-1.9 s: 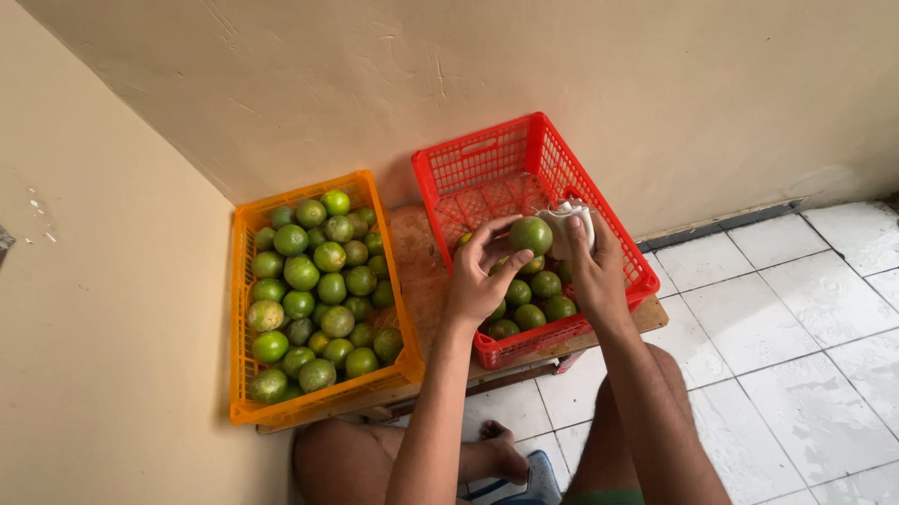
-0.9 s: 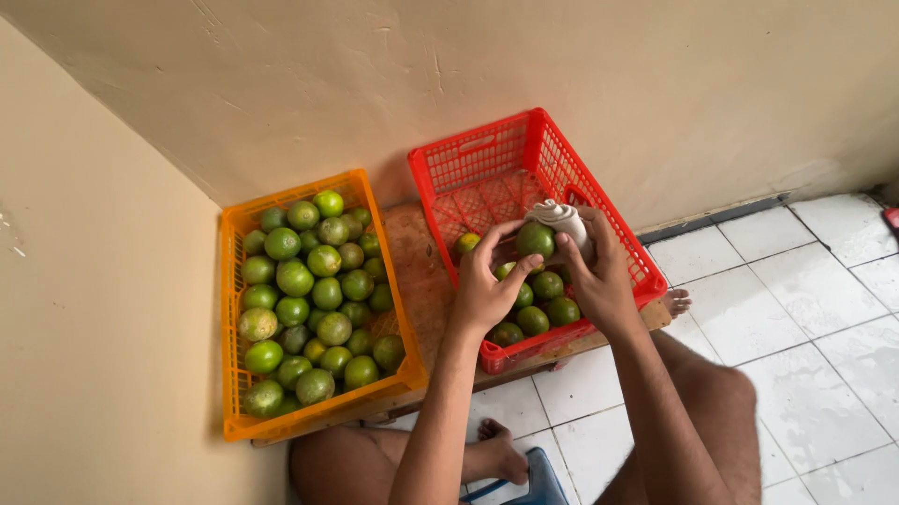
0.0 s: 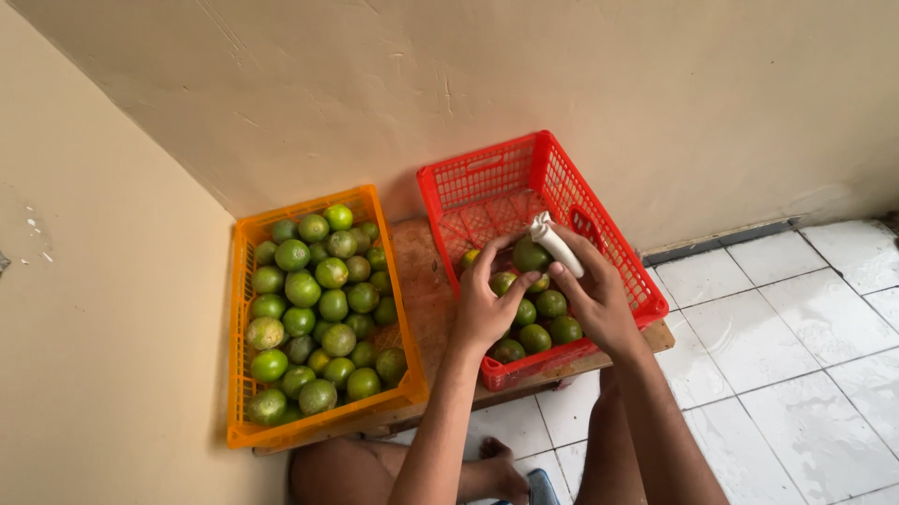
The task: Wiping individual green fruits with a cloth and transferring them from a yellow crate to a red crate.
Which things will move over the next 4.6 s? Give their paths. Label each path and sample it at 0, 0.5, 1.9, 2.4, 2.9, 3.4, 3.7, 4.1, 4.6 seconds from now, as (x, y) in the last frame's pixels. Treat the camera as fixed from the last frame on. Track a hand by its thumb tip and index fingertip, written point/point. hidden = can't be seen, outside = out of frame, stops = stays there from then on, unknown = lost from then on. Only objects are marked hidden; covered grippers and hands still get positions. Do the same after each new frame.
left hand: (543, 275)/(526, 238) (542, 288)/(514, 252) (541, 272)/(531, 233) (538, 266)/(519, 245) (544, 274)/(524, 227) (548, 275)/(528, 232) (538, 270)/(531, 238) (535, 263)/(519, 231) (543, 273)/(523, 233)
right hand: (550, 270)/(544, 234) (559, 263)/(547, 231) (563, 252)/(551, 225) (550, 262)/(546, 226) (546, 266)/(558, 217) (550, 272)/(546, 232) (547, 269)/(537, 238) (550, 256)/(556, 215) (557, 259)/(553, 226)

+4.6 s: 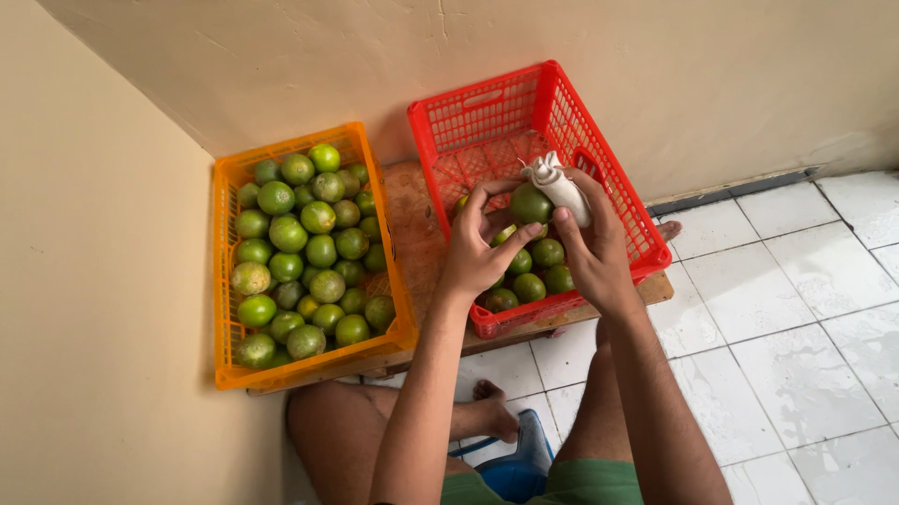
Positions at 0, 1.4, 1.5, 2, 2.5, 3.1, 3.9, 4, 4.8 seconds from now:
white folded cloth: (559, 188) (561, 186) (554, 198) (558, 187) (554, 201) (563, 219) (563, 202) (566, 189) (565, 216)
left hand: (544, 229)/(524, 185) (539, 225)/(526, 190) (540, 228)/(522, 184) (545, 229)/(522, 171) (534, 220)/(517, 169) (533, 218)/(517, 176) (547, 234)/(528, 192) (549, 232)/(526, 194) (551, 234)/(539, 200)
right hand: (560, 214)/(557, 178) (556, 219)/(556, 185) (545, 231)/(551, 195) (554, 215)/(552, 183) (537, 230)/(551, 185) (577, 215)/(573, 184) (556, 225)/(549, 186) (566, 212)/(554, 177) (554, 227)/(550, 196)

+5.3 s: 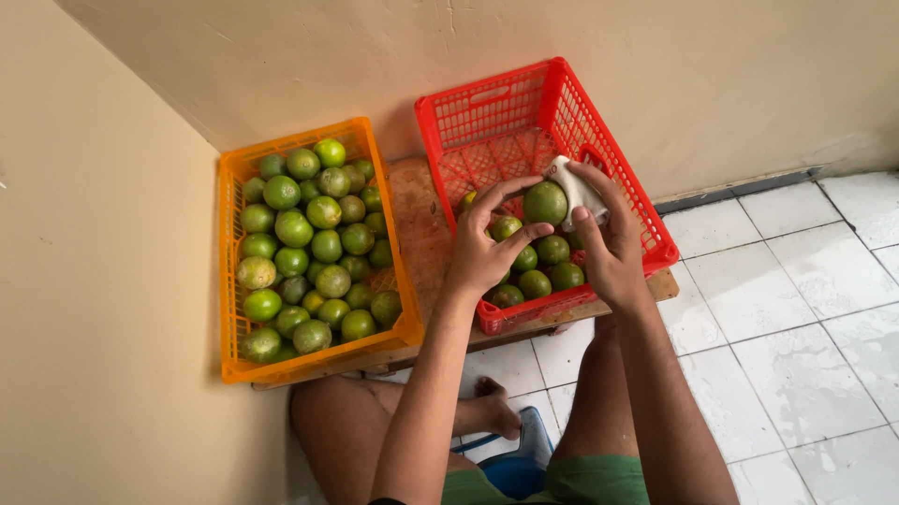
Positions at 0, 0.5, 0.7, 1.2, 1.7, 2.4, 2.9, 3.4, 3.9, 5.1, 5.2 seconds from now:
white folded cloth: (579, 192) (570, 197) (566, 204) (582, 185) (580, 190) (573, 199) (587, 178) (565, 209) (580, 192) (565, 197) (575, 183)
round green citrus fruit: (545, 203) (537, 200) (536, 205) (549, 197) (550, 203) (554, 190) (557, 194) (529, 189) (537, 202) (554, 201) (544, 198)
left hand: (556, 228)/(538, 179) (554, 222)/(536, 182) (553, 228)/(530, 187) (557, 223)/(541, 173) (565, 227)/(536, 194) (570, 217)/(540, 174) (571, 219)/(541, 186) (549, 213)/(510, 177) (554, 226)/(544, 173) (572, 228)/(555, 174) (565, 221)/(541, 179)
right hand: (577, 209)/(569, 172) (560, 218)/(555, 187) (556, 224)/(550, 198) (576, 207)/(574, 169) (576, 216)/(568, 182) (587, 203)/(569, 168) (583, 208)/(572, 184) (572, 221)/(562, 188) (580, 214)/(599, 159) (592, 195)/(565, 160) (588, 206)/(580, 164)

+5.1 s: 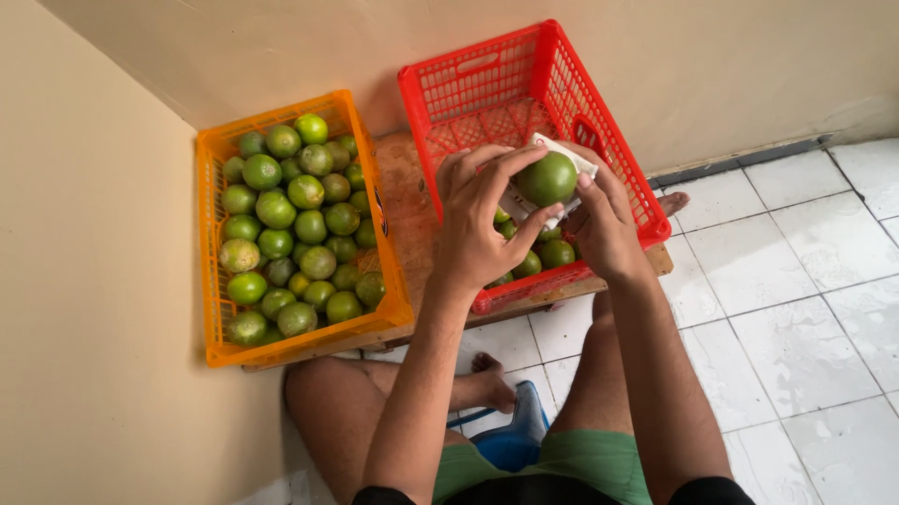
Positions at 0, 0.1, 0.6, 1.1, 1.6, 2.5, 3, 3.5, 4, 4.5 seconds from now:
white folded cloth: (559, 174) (570, 160) (554, 171) (569, 159) (599, 142) (584, 158) (581, 161) (580, 160) (599, 148) (582, 162)
round green citrus fruit: (546, 178) (537, 176) (521, 169) (544, 179) (500, 137) (498, 178) stops
left hand: (564, 207)/(546, 149) (557, 200)/(532, 155) (539, 199)/(519, 159) (553, 205)/(537, 158) (497, 159)/(503, 115) (497, 183)/(497, 179) (497, 180)/(498, 165) (503, 179)/(489, 169) (504, 174)/(488, 174) (505, 159)/(496, 154)
right hand: (587, 171)/(560, 135) (583, 183)/(575, 139) (548, 200)/(538, 175) (588, 175)/(577, 138) (624, 160)/(630, 121) (606, 173)/(601, 139) (603, 175)/(600, 141) (602, 176)/(601, 143) (625, 165)/(626, 132) (580, 157)/(607, 150)

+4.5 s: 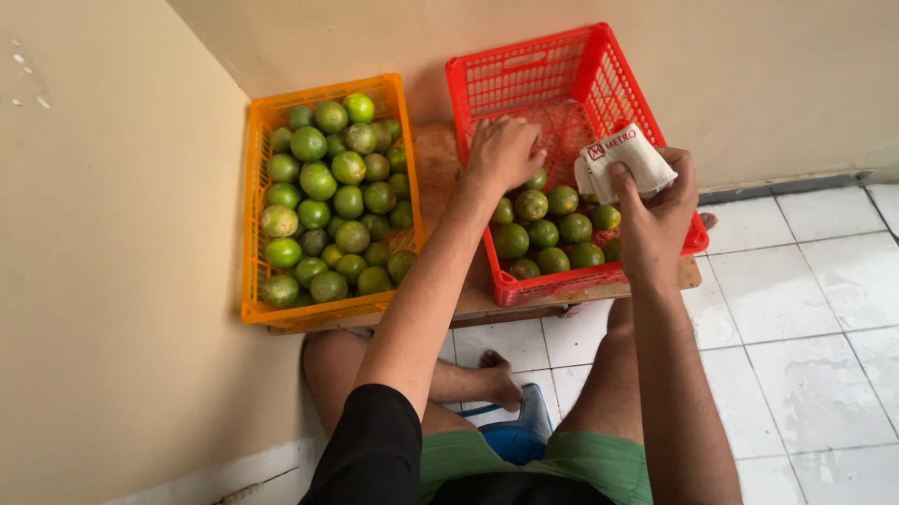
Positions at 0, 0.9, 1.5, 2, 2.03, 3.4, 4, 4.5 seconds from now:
white folded cloth: (622, 164) (609, 169) (582, 179) (584, 176) (584, 174) (587, 171) (576, 175) (588, 168)
round green citrus fruit: (348, 167) (378, 143) (554, 183) (557, 184) (556, 184) (552, 173) (545, 177) (555, 179)
left hand: (540, 155)/(531, 150) (391, 166)/(374, 124) (557, 209)/(550, 150) (572, 208)/(569, 166) (572, 208)/(568, 167) (560, 196)/(547, 154) (551, 199)/(545, 157) (560, 199)/(555, 156)
right hand: (621, 159)/(649, 154) (606, 172)/(630, 154) (569, 184)/(571, 140) (583, 182)/(574, 142) (584, 182)/(574, 143) (580, 190)/(583, 146) (569, 199)/(563, 158) (588, 186)/(583, 152)

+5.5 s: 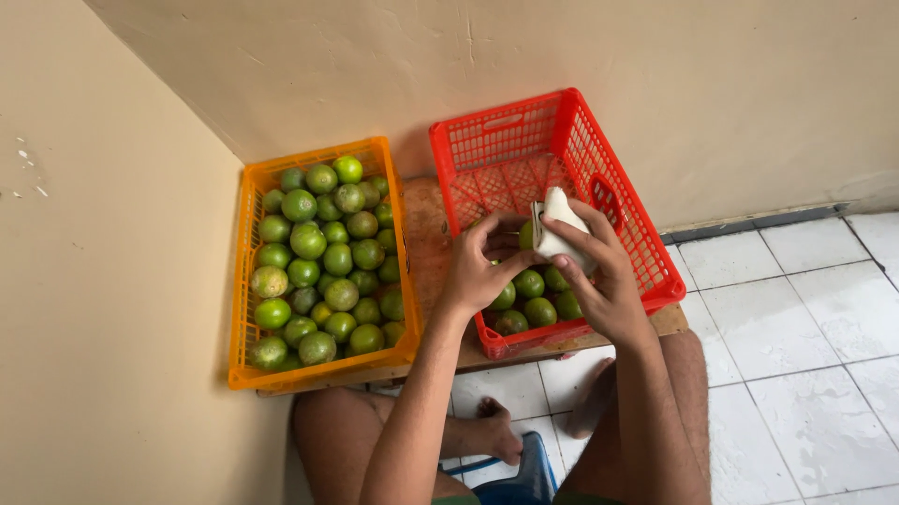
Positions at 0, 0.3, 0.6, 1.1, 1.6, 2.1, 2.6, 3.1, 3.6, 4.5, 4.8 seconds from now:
left hand: (549, 257)/(532, 226) (552, 262)/(538, 213) (550, 258)/(540, 208) (538, 262)/(529, 209) (540, 261)/(527, 209) (543, 267)/(520, 225) (539, 278)/(517, 224) (547, 259)/(532, 219) (546, 266)/(531, 215) (539, 279)/(526, 225) (542, 279)/(525, 226)
right hand: (557, 247)/(544, 209) (570, 241)/(560, 200) (578, 238)/(565, 204) (547, 268)/(541, 226) (556, 258)/(551, 213) (555, 249)/(554, 205) (539, 271)/(535, 230) (549, 264)/(563, 223) (545, 262)/(545, 217) (549, 274)/(543, 234) (545, 268)/(537, 226)

